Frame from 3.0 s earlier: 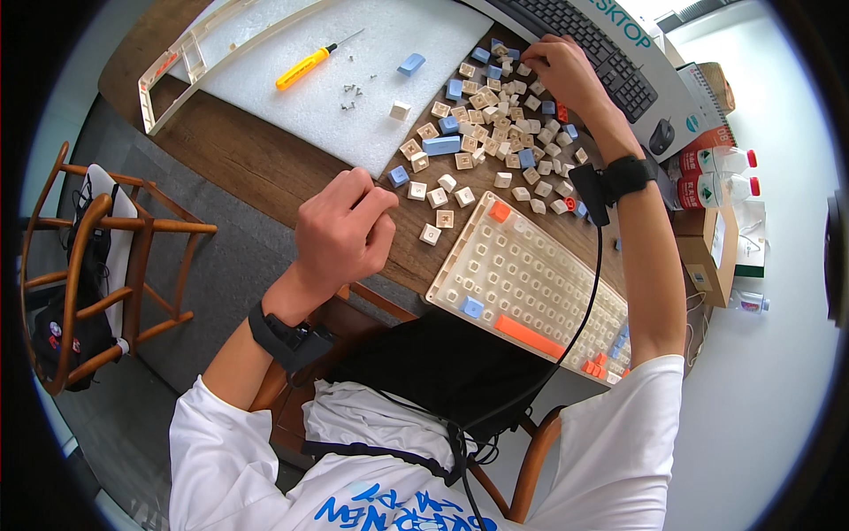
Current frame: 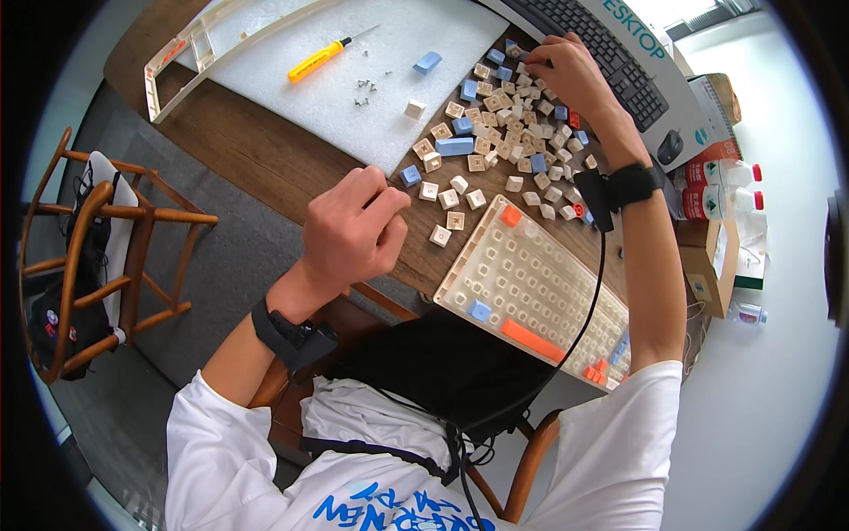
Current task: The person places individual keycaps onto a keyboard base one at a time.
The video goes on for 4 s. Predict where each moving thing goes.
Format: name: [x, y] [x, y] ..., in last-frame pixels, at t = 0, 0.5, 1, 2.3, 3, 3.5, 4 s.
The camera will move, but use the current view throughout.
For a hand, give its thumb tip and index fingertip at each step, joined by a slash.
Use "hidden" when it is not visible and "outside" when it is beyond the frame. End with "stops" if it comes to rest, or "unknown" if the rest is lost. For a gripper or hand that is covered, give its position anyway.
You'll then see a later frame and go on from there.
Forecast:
right hand: [530, 65]/[528, 57] [518, 51]/[516, 40] [525, 56]/[519, 51] [501, 46]/[516, 38] [521, 40]/[518, 34] [507, 47]/[513, 41] [531, 42]/[526, 40]

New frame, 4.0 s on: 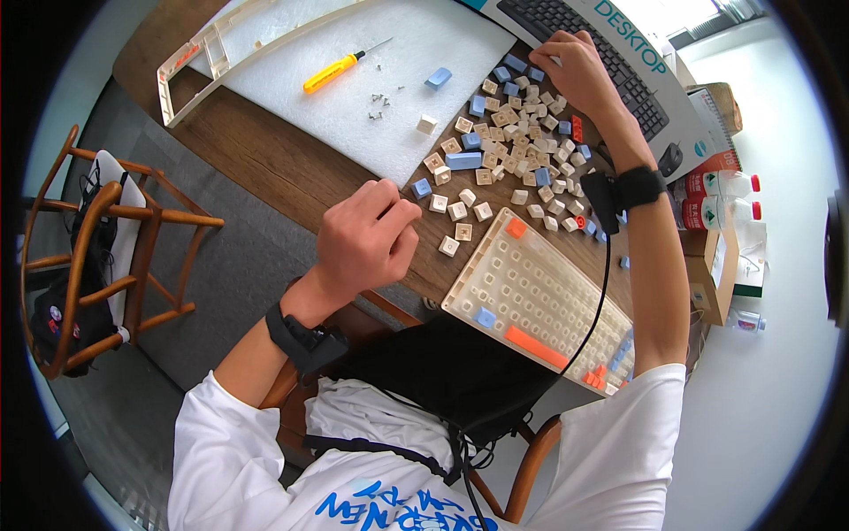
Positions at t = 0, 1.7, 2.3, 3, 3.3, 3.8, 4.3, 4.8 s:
right hand: [539, 57]/[534, 53] [496, 103]/[506, 95] [499, 97]/[502, 86] [500, 94]/[493, 84] [504, 98]/[495, 95] [500, 95]/[498, 88] [523, 109]/[505, 101] [582, 151]/[572, 143]

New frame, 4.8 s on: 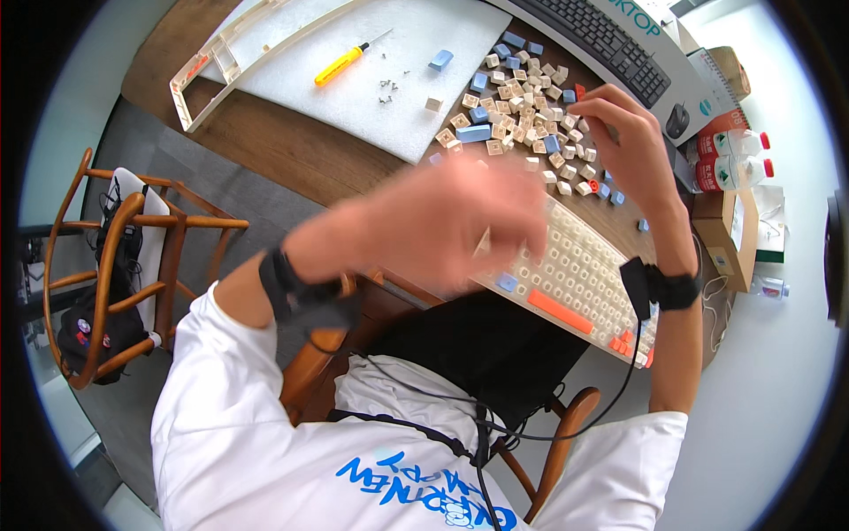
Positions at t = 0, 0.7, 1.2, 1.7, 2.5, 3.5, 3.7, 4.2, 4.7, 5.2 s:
white keycap: hidden hidden hidden [629, 143] [619, 194] [616, 199] [616, 199] [616, 199] hidden hidden
left hand: [492, 228]/[515, 244] outside outside outside outside outside outside outside stops
right hand: [580, 114]/[569, 107] [489, 93]/[506, 92] [508, 97]/[507, 88] [627, 151]/[630, 139] [619, 200]/[623, 185] [599, 145]/[603, 137] [602, 147]/[611, 140] [598, 134]/[603, 131] [598, 139]/[599, 127] [600, 152]/[604, 142]

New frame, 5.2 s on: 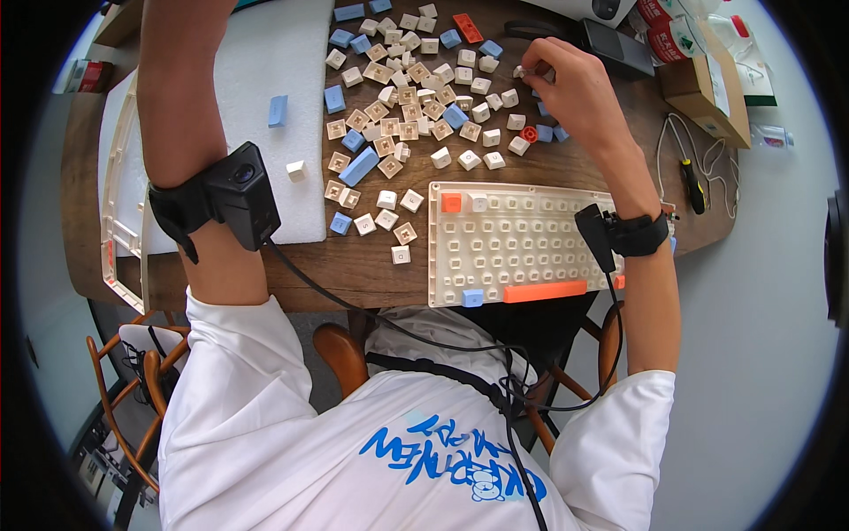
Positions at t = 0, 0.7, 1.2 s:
right hand: [529, 77]/[528, 63] [524, 63]/[524, 51] [498, 66]/[500, 54]

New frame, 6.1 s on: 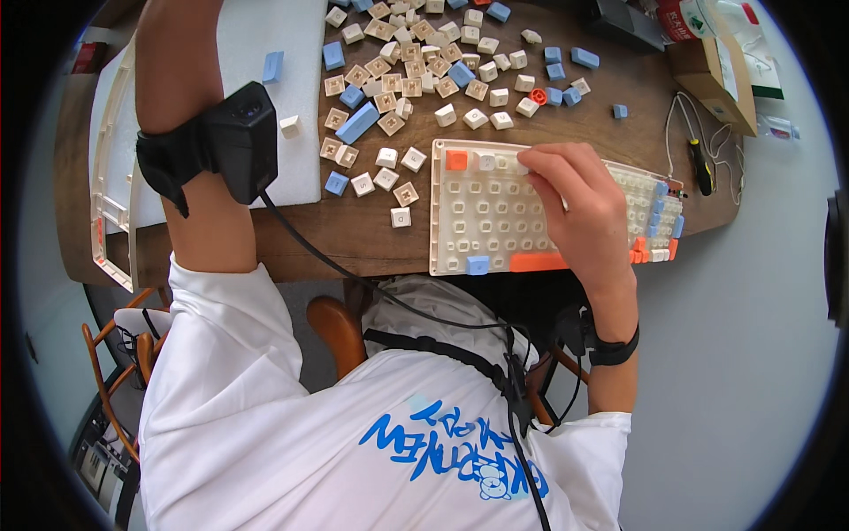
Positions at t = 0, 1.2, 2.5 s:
right hand: [538, 176]/[531, 159] [515, 94]/[513, 82] [484, 102]/[493, 89]

